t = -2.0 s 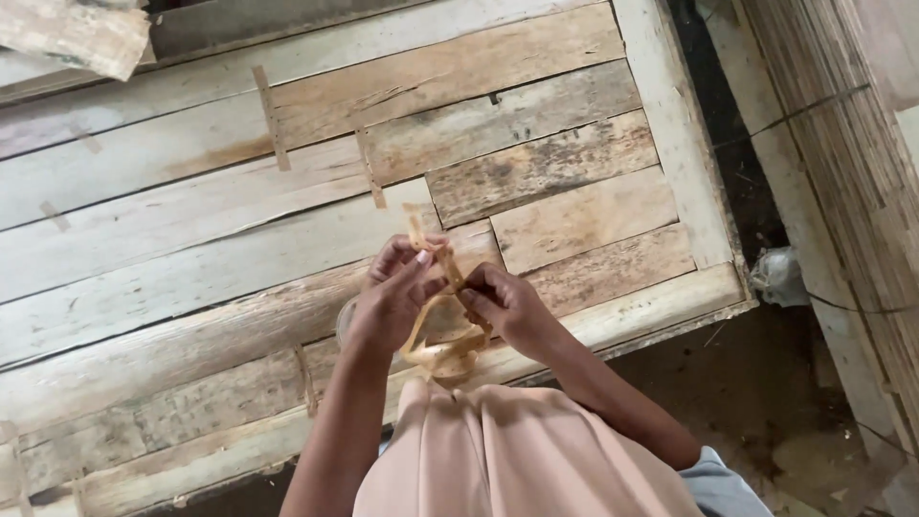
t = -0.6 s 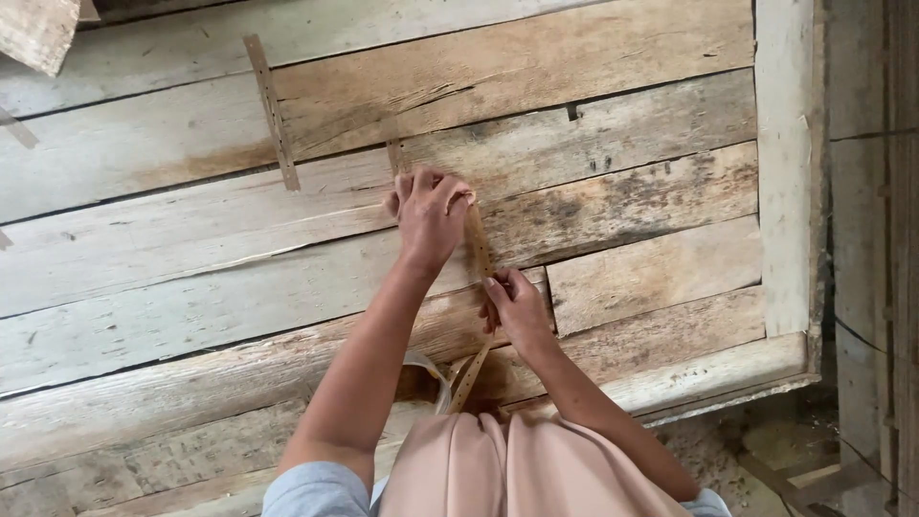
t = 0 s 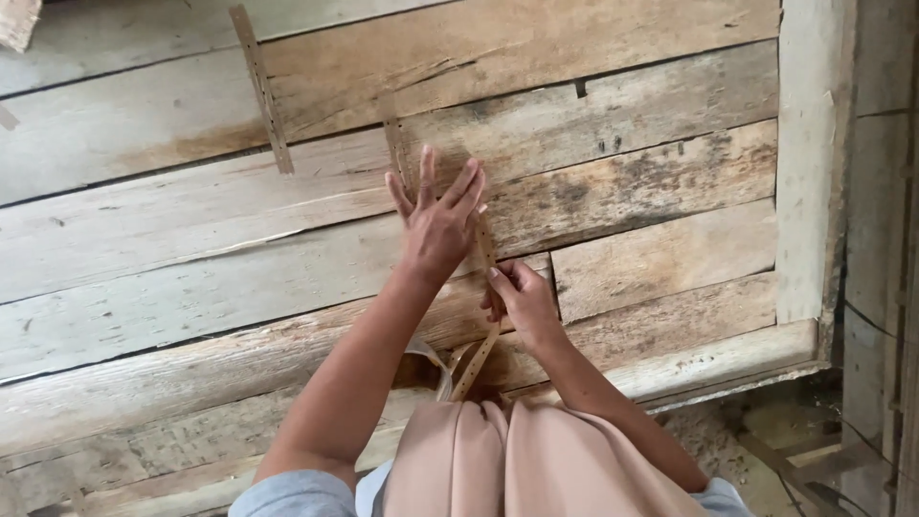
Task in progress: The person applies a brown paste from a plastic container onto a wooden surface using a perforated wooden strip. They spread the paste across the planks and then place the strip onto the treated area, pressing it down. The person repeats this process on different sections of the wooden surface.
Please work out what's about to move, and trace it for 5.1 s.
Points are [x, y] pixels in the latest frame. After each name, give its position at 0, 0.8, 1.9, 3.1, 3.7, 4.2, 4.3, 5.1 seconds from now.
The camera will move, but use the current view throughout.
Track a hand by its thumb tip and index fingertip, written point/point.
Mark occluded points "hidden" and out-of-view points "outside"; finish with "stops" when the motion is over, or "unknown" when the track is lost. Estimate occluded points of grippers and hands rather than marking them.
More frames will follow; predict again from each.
perforated brown paper tape strip: [491, 287] [492, 297] [486, 340] [495, 347] [501, 384] [529, 474] [524, 471] [431, 393]
left hand: [479, 203]/[482, 170] [493, 229]/[480, 172] [497, 289]/[495, 200] [562, 178]/[559, 122] [547, 340]/[543, 327] [507, 469]/[509, 452] [494, 472]/[497, 457] [292, 426]/[298, 422]
right hand: [491, 271]/[488, 279] [481, 275]/[483, 292] [491, 291]/[492, 306] [525, 333]/[519, 332] [532, 333]/[549, 304] [539, 463]/[536, 454] [535, 458]/[533, 450] [565, 357]/[590, 349]

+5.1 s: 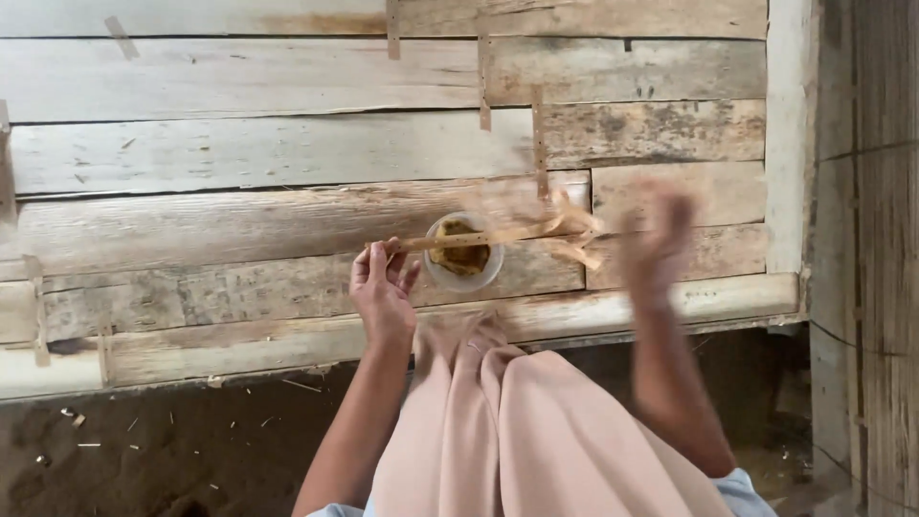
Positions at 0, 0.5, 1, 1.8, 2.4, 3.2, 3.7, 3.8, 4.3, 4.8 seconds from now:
perforated brown paper tape strip: [503, 236] [432, 244] [516, 285] [664, 253] [600, 238] [601, 231] [597, 247] [595, 250] [600, 258] [599, 268]
left hand: [376, 247]/[378, 250] [335, 245]/[336, 247] [517, 338]/[521, 310] [672, 182]/[669, 175] [586, 157]/[579, 154] [588, 154]/[581, 141] [598, 180]/[601, 154] [596, 184]/[600, 156] [597, 187]/[600, 158] [602, 193]/[599, 159]
right hand: [622, 209]/[649, 188] [434, 290]/[451, 242] [526, 297]/[510, 260] [665, 268]/[656, 273] [609, 236]/[598, 241] [607, 228]/[598, 235] [604, 239]/[596, 244] [604, 245]/[595, 249] [612, 247]/[609, 253] [603, 251]/[602, 262]

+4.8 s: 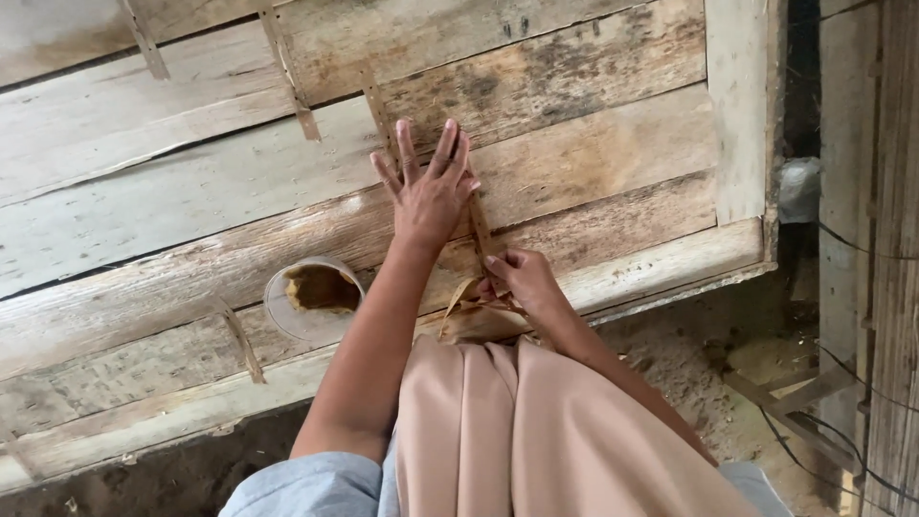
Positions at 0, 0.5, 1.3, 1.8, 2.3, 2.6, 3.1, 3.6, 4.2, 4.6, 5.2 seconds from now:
perforated brown paper tape strip: [482, 280] [482, 285] [478, 290] [470, 285] [590, 121] [586, 81] [574, 106] [581, 179] [583, 324] [515, 396] outside
left hand: [478, 182]/[467, 137] [492, 208]/[482, 159] [506, 245]/[485, 170] [488, 245]/[478, 169] [491, 251]/[457, 162] [492, 250]/[462, 161] [493, 246]/[465, 159] [505, 235]/[477, 156] [569, 296]/[552, 247] [486, 277]/[484, 264] [461, 409]/[454, 412]
right hand: [484, 259]/[485, 274] [484, 259]/[485, 272] [478, 257]/[480, 274] [487, 239]/[488, 241] [456, 160]/[506, 111] [436, 119]/[495, 55] [453, 193]/[498, 130] [549, 233]/[576, 186] [642, 342]/[640, 321] outside outside

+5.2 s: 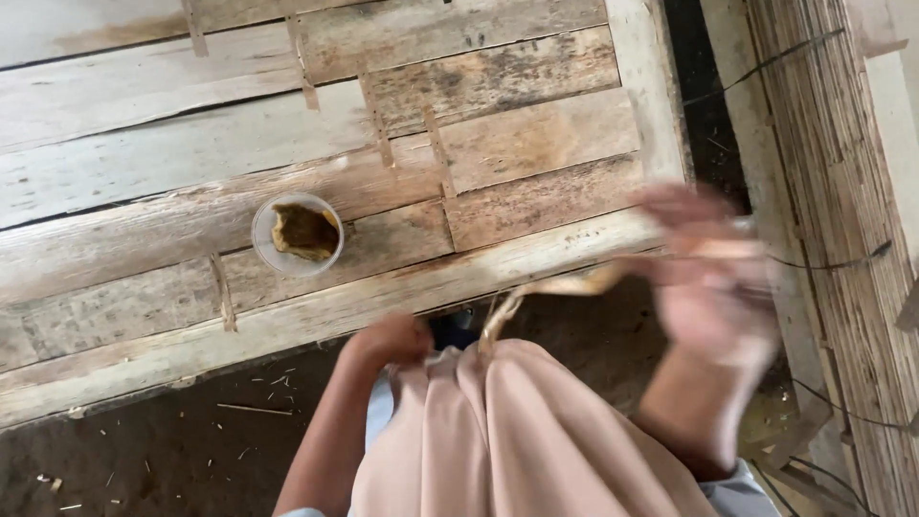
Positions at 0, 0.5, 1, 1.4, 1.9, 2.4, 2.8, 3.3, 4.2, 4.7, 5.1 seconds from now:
perforated brown paper tape strip: [560, 284] [509, 253] [518, 257] [489, 245] [463, 249] [459, 254] [459, 252] [457, 256] [462, 263] [464, 272] [466, 273]
left hand: [430, 349]/[423, 355] [530, 271]/[537, 263] [522, 235]/[537, 223] [467, 199]/[468, 184] [438, 187]/[438, 179] [439, 190]/[439, 182] [444, 181]/[440, 175] [433, 180]/[422, 162] [460, 226]/[448, 188] [466, 255]/[448, 187] [468, 261]/[448, 186]
right hand: [720, 282]/[689, 254] [565, 231]/[510, 221] [501, 300]/[505, 260] [498, 287]/[500, 285] [473, 278]/[472, 285] [463, 273]/[464, 277] [460, 268]/[465, 273] [462, 266]/[466, 275] [460, 262]/[465, 277] [463, 266]/[468, 278] [466, 269]/[472, 276]

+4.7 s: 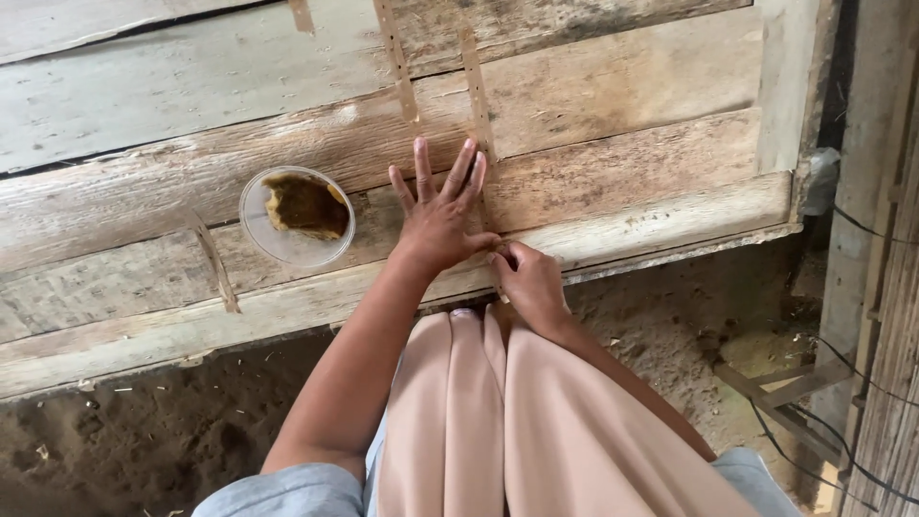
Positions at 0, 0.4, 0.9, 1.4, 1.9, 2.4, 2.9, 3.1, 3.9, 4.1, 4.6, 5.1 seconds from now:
perforated brown paper tape strip: [495, 266] [497, 266] [520, 246] [546, 224] [575, 199] [578, 209] [581, 236] [583, 229] [616, 245] [621, 249] [597, 286] [410, 324]
left hand: [500, 247]/[483, 158] [502, 256]/[484, 158] [495, 253]/[484, 158] [496, 251]/[468, 155] [493, 248]/[457, 157] [491, 248]/[457, 156] [495, 233]/[462, 156] [467, 182]/[450, 134] [539, 135]/[549, 76] [564, 192]/[586, 146] [563, 265]/[603, 181] [420, 287]/[419, 272]
right hand: [494, 255]/[499, 267] [498, 257]/[503, 262] [494, 260]/[498, 263] [523, 176]/[570, 141] [467, 156]/[518, 107] [457, 169]/[513, 95] [474, 243]/[518, 177] [488, 275]/[523, 224] [617, 242]/[632, 219] [642, 245]/[661, 216] [637, 273]/[645, 231] [472, 235]/[453, 186]

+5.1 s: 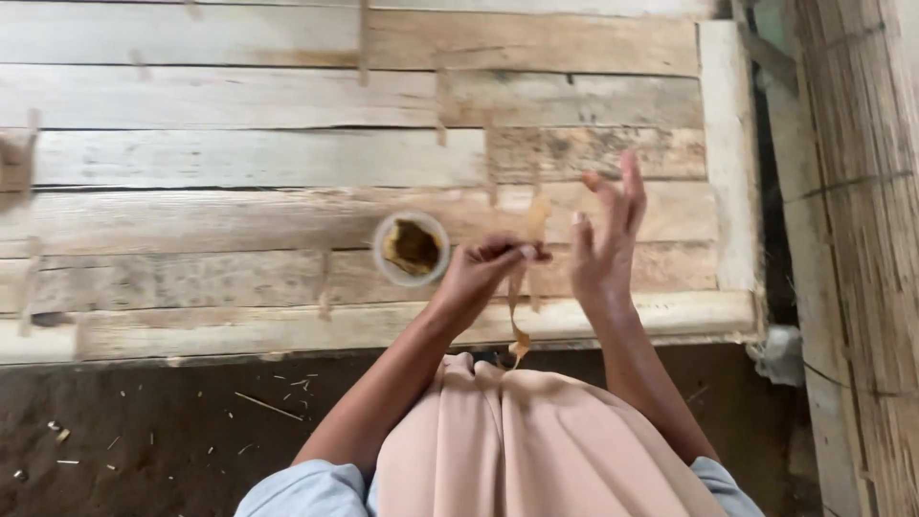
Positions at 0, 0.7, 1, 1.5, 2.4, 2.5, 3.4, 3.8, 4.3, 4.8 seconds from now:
perforated brown paper tape strip: [520, 276] [400, 221] [436, 238] [358, 201] [323, 177] [320, 203] [426, 293] [448, 277] [468, 221] [148, 161]
left hand: [535, 248]/[534, 240] [365, 209]/[353, 205] [365, 225]/[359, 224] [305, 154]/[303, 151] [283, 150]/[283, 135] [301, 148]/[300, 137] [385, 298]/[419, 245] [400, 275]/[423, 242] [395, 305]/[414, 269] [147, 218]/[142, 195]
right hand: [570, 221]/[566, 190] [522, 234]/[511, 207] [368, 264]/[382, 224] [368, 272]/[399, 233] [385, 250]/[386, 199] [364, 265]/[369, 223] [417, 270]/[418, 276] [450, 278]/[451, 283] [462, 204]/[465, 209] [135, 167]/[153, 164]

